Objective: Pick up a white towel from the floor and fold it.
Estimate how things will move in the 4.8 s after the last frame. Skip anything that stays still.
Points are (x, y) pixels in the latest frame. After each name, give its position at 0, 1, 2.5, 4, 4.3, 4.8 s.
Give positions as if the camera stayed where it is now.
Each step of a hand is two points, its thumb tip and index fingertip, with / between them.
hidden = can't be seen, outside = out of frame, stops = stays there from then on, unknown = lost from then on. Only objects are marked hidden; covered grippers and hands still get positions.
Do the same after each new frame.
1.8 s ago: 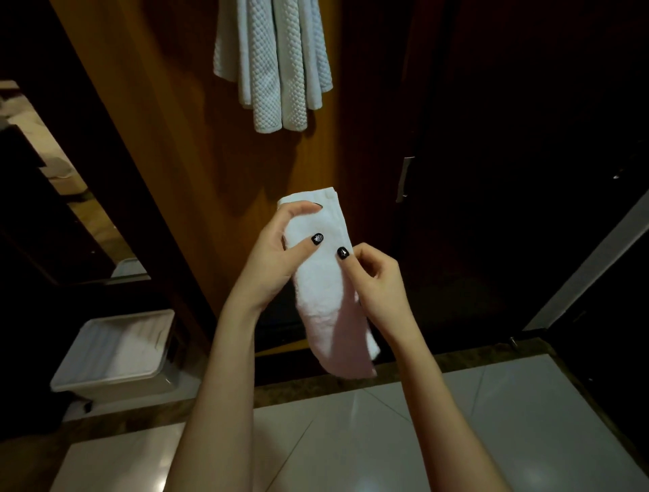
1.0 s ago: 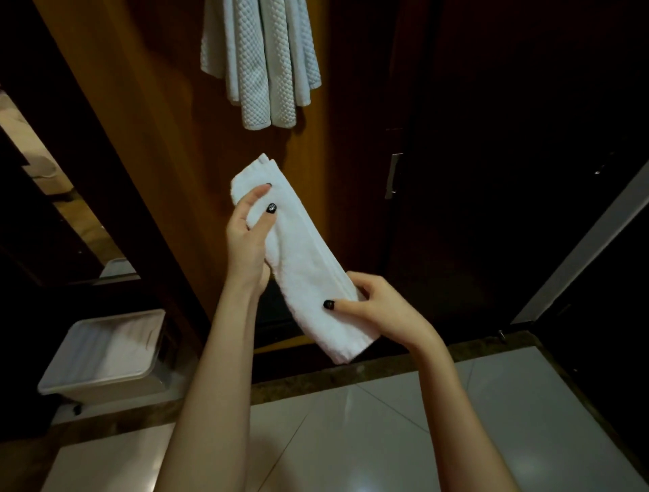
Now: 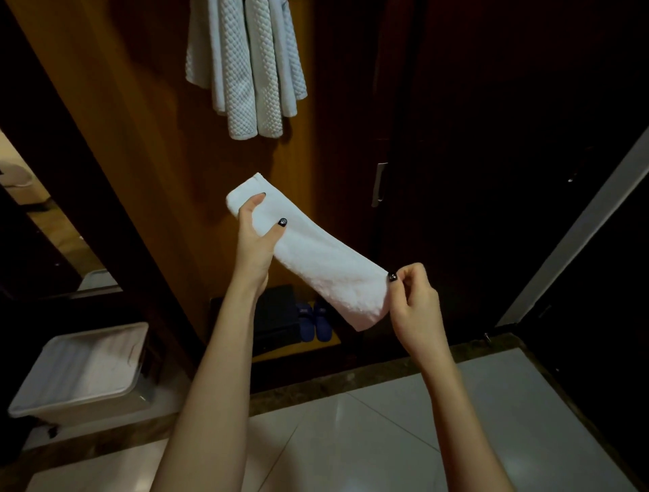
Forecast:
small white towel: (312, 254) (316, 241) (295, 199) outside outside outside
left hand: (283, 219)/(264, 193) (302, 186)/(295, 160) (231, 191)/(232, 173) outside outside outside
right hand: (391, 277)/(390, 283) (351, 287)/(339, 298) (363, 212)/(359, 193) outside outside outside

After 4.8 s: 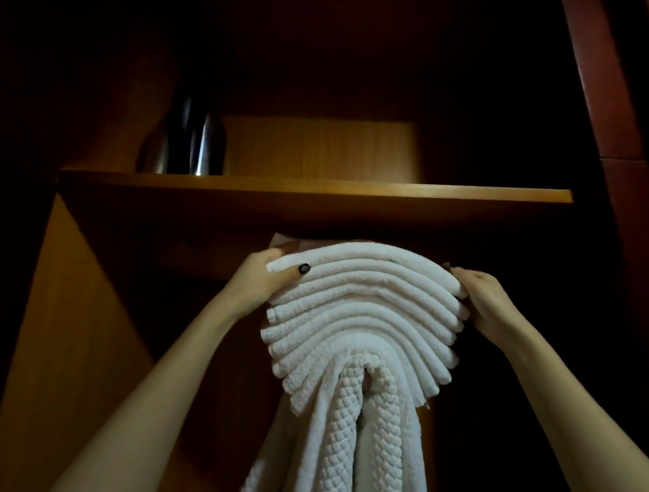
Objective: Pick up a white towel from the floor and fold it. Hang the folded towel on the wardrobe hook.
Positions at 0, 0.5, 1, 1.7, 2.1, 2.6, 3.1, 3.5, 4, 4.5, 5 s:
small white towel: (365, 251) (363, 251) (352, 253) (337, 259) (342, 254) (354, 256) (370, 258) (370, 258) hidden hidden hidden
left hand: (310, 265)/(295, 275) (292, 254)/(275, 284) (296, 269)/(299, 284) (293, 261)/(304, 263) (296, 259)/(299, 257) (313, 284)/(312, 254) (290, 333)/(291, 269) unknown
right hand: (447, 266)/(436, 282) (438, 264)/(452, 288) (374, 259)/(379, 271) (366, 277)/(359, 256) (366, 271)/(375, 256) (373, 275)/(384, 263) (409, 344)/(423, 279) outside unknown

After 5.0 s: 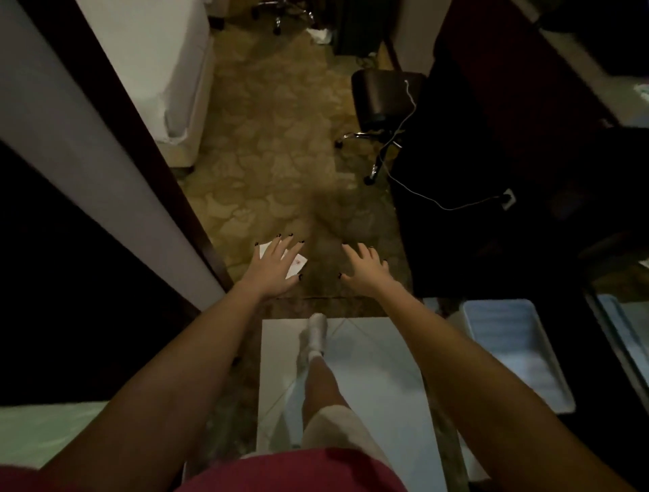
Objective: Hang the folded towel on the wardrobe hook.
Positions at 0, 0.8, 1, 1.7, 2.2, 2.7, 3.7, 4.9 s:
small white towel with red flower: (288, 261) (288, 261) (288, 261) (278, 244) (290, 210) (336, 172) outside hidden
left hand: (300, 272)/(299, 239) (282, 230)/(281, 218) (279, 243)/(271, 235) (277, 246)/(278, 248) (278, 198)/(276, 198) (298, 148)/(305, 145) (532, 424)/(532, 431) unknown
right hand: (339, 271)/(345, 242) (301, 228)/(302, 217) (299, 244)/(302, 236) (296, 247)/(297, 244) (315, 205)/(315, 203) (388, 185)/(386, 184) outside unknown

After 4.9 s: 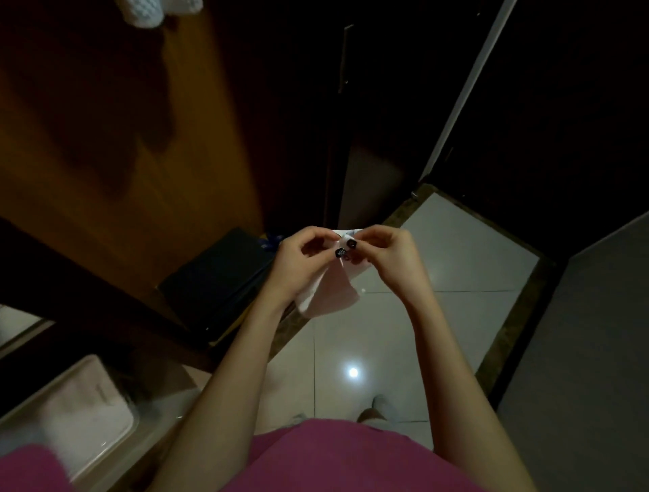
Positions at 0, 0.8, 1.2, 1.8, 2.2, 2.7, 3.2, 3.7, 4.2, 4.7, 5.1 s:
small white towel with red flower: (333, 279) (424, 207) (422, 182) (429, 185) (388, 147) (370, 145) (376, 160) (410, 150) (462, 198) (423, 172) (446, 187)
left hand: (338, 249)/(340, 237) (354, 199)/(360, 198) (332, 159)/(337, 163) (341, 113)/(324, 99) (356, 200)/(314, 215) (353, 195)/(353, 205) (321, 226)/(316, 223) (314, 232)/(290, 232) (381, 136)/(367, 136) (369, 126)/(366, 138) (376, 127)/(372, 118)
right hand: (349, 242)/(346, 240) (411, 168)/(433, 168) (401, 108)/(397, 88) (409, 96)/(413, 102) (392, 41)/(399, 53) (388, 45)/(391, 58) (409, 51)/(416, 59) (392, 67)/(390, 80) (422, 106)/(429, 110) (412, 104)/(429, 118) (427, 127)/(418, 106)

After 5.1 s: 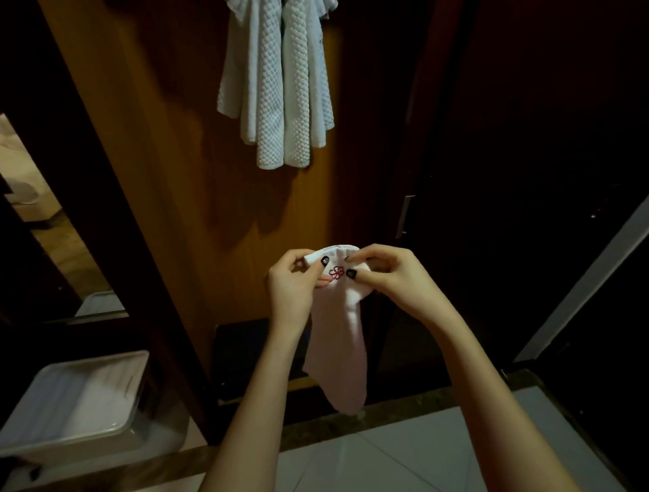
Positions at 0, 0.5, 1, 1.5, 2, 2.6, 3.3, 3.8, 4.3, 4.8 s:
small white towel with red flower: (337, 325) (323, 312) (312, 315) (347, 288) (356, 290) (351, 276) (368, 274) (364, 278) (377, 281) (387, 295)
left hand: (321, 261)/(319, 253) (327, 251)/(329, 240) (315, 242)/(308, 231) (317, 259)/(322, 257) (337, 261)/(336, 256) (328, 261)/(324, 252) (341, 277)/(344, 268) (342, 290)/(337, 294) (345, 316)/(341, 327) (337, 340)/(329, 360)
right hand: (350, 274)/(343, 256) (341, 258)/(347, 256) (329, 251)/(348, 256) (346, 212)/(357, 206) (370, 190)/(375, 189) (364, 178)/(373, 177) (391, 175)/(397, 176) (402, 177)/(405, 178) (416, 180)/(417, 181) (424, 199)/(425, 200)

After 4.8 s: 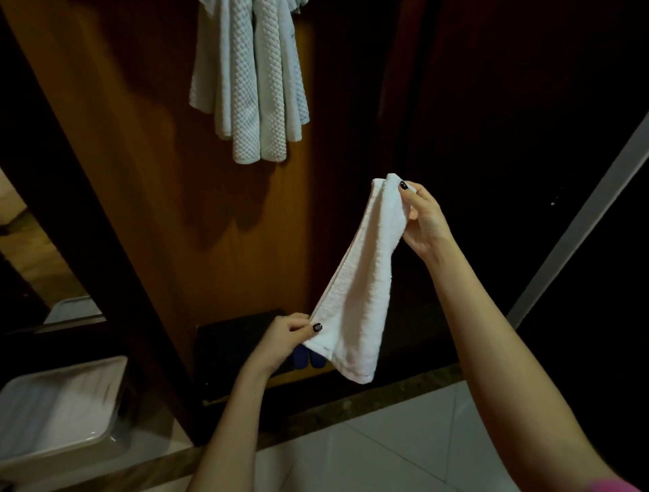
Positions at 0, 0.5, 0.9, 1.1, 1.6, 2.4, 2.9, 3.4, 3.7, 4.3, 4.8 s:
small white towel with red flower: (365, 280) (350, 280) (347, 262) (350, 254) (348, 263) (350, 274) (327, 239) (282, 135) (250, 24) outside outside
left hand: (319, 327)/(312, 345) (298, 318)/(305, 288) (352, 302)/(336, 305) (361, 299)/(338, 313) (354, 280)/(346, 290) (301, 309)/(302, 306) (256, 237)/(262, 235) (202, 118)/(208, 106) (158, 2)/outside outside outside
right hand: (396, 187)/(397, 188) (395, 198)/(395, 198) (383, 188)/(386, 191) (362, 181)/(365, 182) (350, 190)/(354, 188) (412, 222)/(410, 220) (400, 215)/(403, 204) (354, 119)/(357, 92) (335, 19)/(322, 3) outside outside

